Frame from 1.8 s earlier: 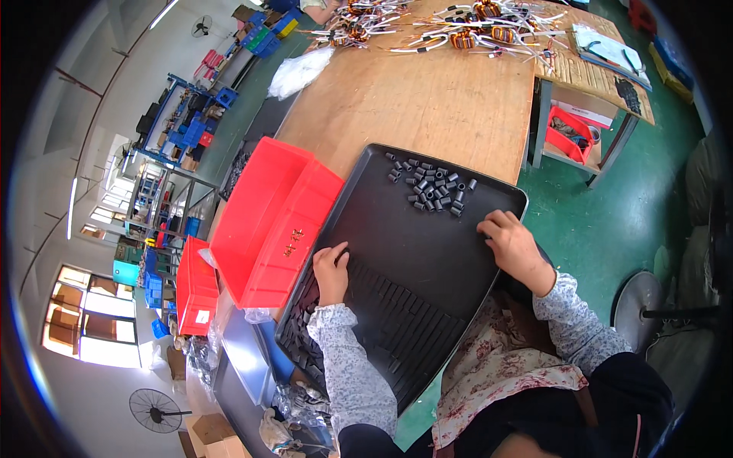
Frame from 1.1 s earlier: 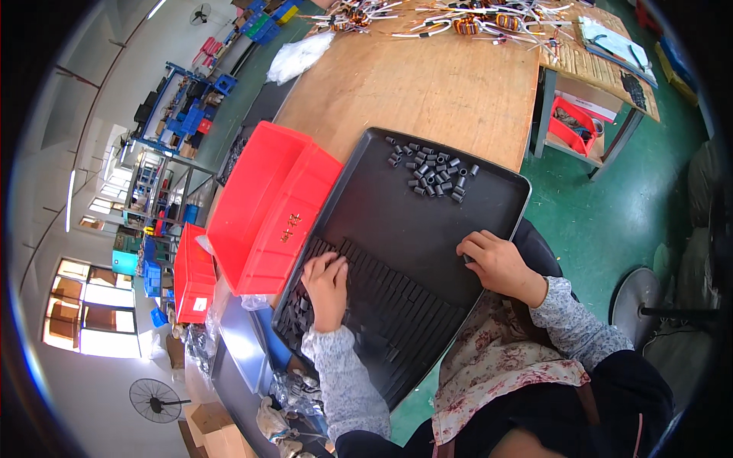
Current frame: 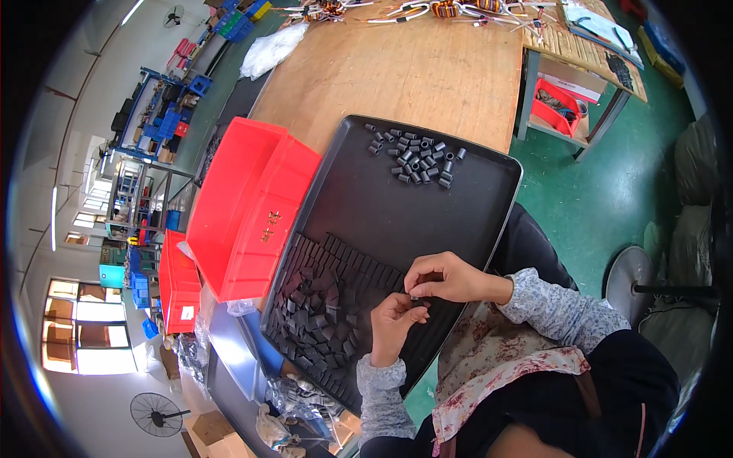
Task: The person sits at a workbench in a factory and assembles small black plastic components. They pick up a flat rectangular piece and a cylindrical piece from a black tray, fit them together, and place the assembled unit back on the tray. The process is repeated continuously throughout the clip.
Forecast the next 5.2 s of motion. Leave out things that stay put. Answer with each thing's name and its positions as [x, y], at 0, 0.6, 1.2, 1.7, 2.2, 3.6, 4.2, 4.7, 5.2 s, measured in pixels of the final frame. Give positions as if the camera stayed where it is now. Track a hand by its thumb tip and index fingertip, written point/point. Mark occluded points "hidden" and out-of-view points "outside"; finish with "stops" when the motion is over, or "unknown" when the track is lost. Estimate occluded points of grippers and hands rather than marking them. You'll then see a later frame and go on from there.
flat black sleeve: [420, 305] [394, 280] [317, 238] hidden hidden hidden hidden hidden hidden
dark grey cylindrical core: hidden hidden hidden hidden [423, 272] [414, 290] hidden hidden hidden
flat black sleeve: hidden hidden hidden [369, 302] [413, 295] [413, 295] [421, 296] [420, 296] [359, 257]
left hand: [422, 307]/[417, 302] [387, 285]/[386, 268] [323, 245]/[320, 234] [384, 302]/[375, 297] [418, 300]/[413, 294] [413, 298]/[411, 280] [425, 303]/[422, 288] [423, 301]/[422, 287] [399, 324]/[390, 304]
right hand: [416, 295]/[409, 289] [434, 284]/[427, 276] [450, 302]/[451, 293] [447, 276]/[449, 266] [427, 272]/[429, 267] [430, 290]/[418, 285] [429, 291]/[424, 286] [429, 295]/[429, 290] [367, 258]/[366, 255]

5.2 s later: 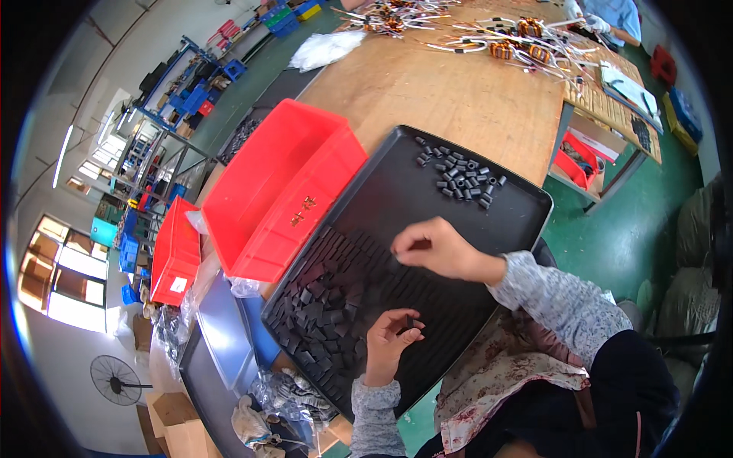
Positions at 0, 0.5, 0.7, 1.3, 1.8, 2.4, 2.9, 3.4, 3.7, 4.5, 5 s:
flat black sleeve: [395, 256] [355, 223] hidden hidden hidden hidden hidden hidden hidden hidden hidden
flat black sleeve: [411, 324] [424, 328] [425, 324] [410, 319] [404, 324] [354, 210] hidden hidden hidden hidden hidden
dark grey cylindrical core: hidden hidden hidden [419, 252] [404, 273] [404, 273] [404, 273] [404, 295] [394, 319] hidden hidden
flat black sleeve: hidden hidden hidden hidden hidden hidden hidden [403, 317] [410, 321] [348, 214] hidden
left hand: [419, 331]/[413, 311] [427, 335]/[427, 321] [430, 336]/[426, 318] [415, 327]/[412, 315] [411, 328]/[411, 316] [367, 317]/[356, 308] [368, 319]/[356, 309] [404, 323]/[399, 309] [408, 324]/[411, 312] [421, 331]/[421, 319] [420, 332]/[416, 319]
right hand: [402, 259]/[402, 256] [356, 223]/[353, 212] [398, 182]/[393, 166] [429, 258]/[420, 250] [411, 320]/[406, 318] [352, 208]/[352, 205] [408, 242]/[399, 232] [422, 292]/[420, 284] [410, 314]/[408, 310] [348, 212]/[349, 205] [387, 186]/[382, 173]

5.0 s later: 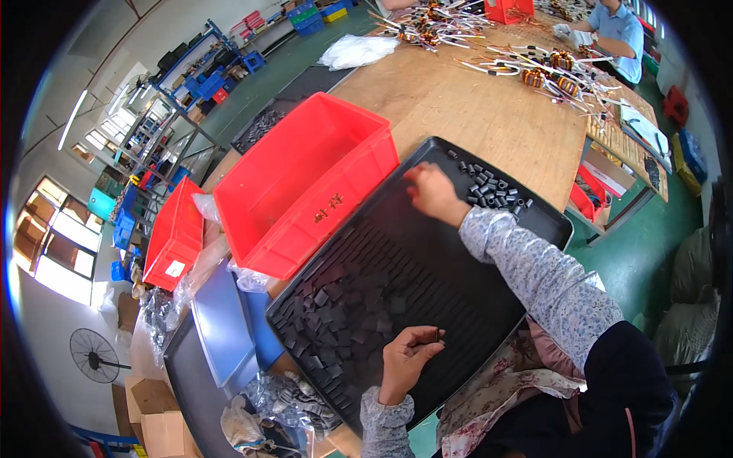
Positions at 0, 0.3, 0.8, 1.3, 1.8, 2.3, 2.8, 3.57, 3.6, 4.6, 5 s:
dark grey cylindrical core: [452, 155] [456, 153] [426, 313] [425, 324] hidden hidden hidden hidden hidden hidden hidden
flat black sleeve: [440, 337] [442, 337] [429, 332] [426, 329] [381, 268] [362, 218] hidden hidden hidden hidden hidden
flat black sleeve: hidden hidden hidden hidden hidden hidden [402, 331] [449, 327] [451, 327] [501, 302] hidden
left hand: [438, 344]/[435, 330] [439, 342]/[435, 332] [434, 338]/[431, 327] [429, 335]/[426, 320] [397, 328]/[387, 312] [399, 331]/[391, 327] [407, 330]/[401, 329] [452, 333]/[449, 314] [454, 333]/[449, 312] [440, 336]/[433, 316] [450, 341]/[440, 345]
right hand: [412, 194]/[409, 181] [464, 174]/[458, 163] [430, 310]/[427, 306] [433, 321]/[425, 315] [391, 268]/[388, 267] [362, 219]/[362, 209] [468, 233]/[463, 221] [480, 302]/[483, 297] [477, 307]/[479, 303] [503, 310]/[505, 302] [510, 275]/[510, 265]

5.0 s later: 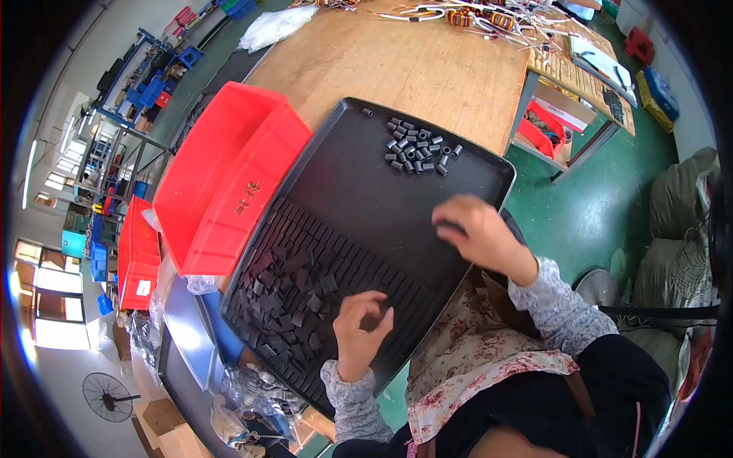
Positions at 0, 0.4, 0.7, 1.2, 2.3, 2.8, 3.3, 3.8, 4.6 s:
dark grey cylindrical core: hidden [443, 215] [407, 312] hidden hidden hidden hidden hidden hidden
flat black sleeve: [384, 306] [411, 312] [411, 319] [413, 314] hidden hidden hidden hidden hidden
dark grey cylindrical core: [457, 150] [457, 150] [457, 150] [457, 150] [458, 165] [402, 302] hidden hidden hidden
flat black sleeve: hidden hidden hidden hidden hidden [403, 312] [409, 274] hidden hidden
left hand: [390, 313]/[378, 319] [414, 319]/[409, 304] [415, 323]/[412, 311] [413, 321]/[413, 307] [381, 308]/[372, 318] [408, 318]/[404, 306] [378, 305]/[369, 288] [342, 298]/[331, 289] [363, 292]/[344, 269]
right hand: [445, 234]/[442, 223] [439, 226]/[435, 214] [413, 306]/[410, 302] [422, 309]/[416, 305] [461, 173]/[458, 158] [410, 297]/[406, 293] [419, 281]/[416, 274] [431, 248]/[429, 236] [425, 239]/[427, 225]

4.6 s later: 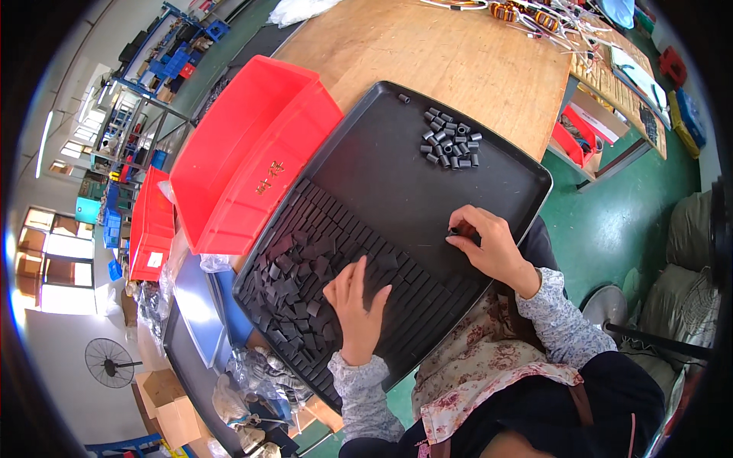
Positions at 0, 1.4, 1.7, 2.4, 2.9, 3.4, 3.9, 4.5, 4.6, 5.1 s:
dark grey cylindrical core: [452, 234] [428, 304] hidden hidden hidden hidden hidden hidden hidden hidden
flat black sleeve: hidden [429, 308] [429, 310] [440, 273] hidden hidden hidden hidden hidden hidden
pile of dark grey cylindrical cores: [450, 141] [450, 141] [450, 141] [450, 141] [441, 142] [434, 160] [461, 182] stops
left hand: [383, 287]/[366, 262] [431, 313]/[428, 300] [430, 311]/[429, 298] [370, 339]/[305, 315] [369, 281]/[335, 251] [357, 294]/[352, 284] [354, 297]/[352, 285] [401, 311]/[398, 316] [409, 313]/[403, 315] [425, 322]/[419, 312]
right hand: [452, 239]/[457, 225] [440, 303]/[435, 294] [438, 306]/[432, 299] [448, 280]/[444, 270] [441, 145]/[437, 117] [440, 203]/[428, 179] [400, 122]/[391, 103] [439, 204]/[436, 195] [434, 249]/[433, 237] [424, 308]/[412, 301]

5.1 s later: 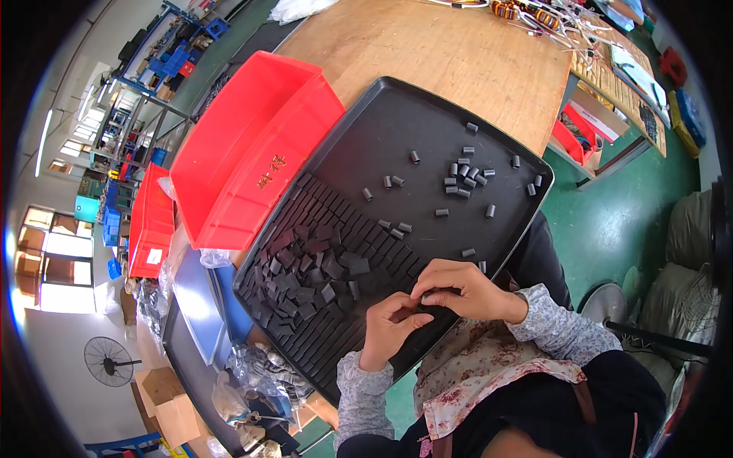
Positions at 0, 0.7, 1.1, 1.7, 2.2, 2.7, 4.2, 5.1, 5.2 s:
flat black sleeve: [419, 305] [421, 308] [438, 256] [437, 263] hidden hidden hidden hidden hidden
dark grey cylindrical core: hidden hidden hidden [447, 227] [443, 237] [420, 300] hidden hidden hidden
flat black sleeve: hidden hidden hidden [347, 294] [416, 309] [419, 306] hidden hidden hidden
dark grey cylindrical core: hidden hidden hidden hidden hidden hidden [449, 213] [426, 293] [424, 299]
flat black sleeve: hidden hidden hidden hidden hidden hidden [421, 286] [419, 309] [418, 310]
left hand: [428, 317]/[422, 306] [428, 317]/[427, 304] [378, 296]/[363, 277] [353, 294]/[348, 290] [421, 316]/[410, 316] [424, 314]/[424, 301] [415, 300]/[410, 281] [425, 320]/[411, 326] [426, 317]/[412, 325]
right hand: [428, 301]/[416, 295] [435, 305]/[421, 300] [448, 256]/[443, 248] [448, 263]/[442, 256] [447, 247]/[441, 236] [431, 303]/[430, 295] [449, 220]/[446, 209] [432, 297]/[434, 288] [428, 302]/[429, 294]

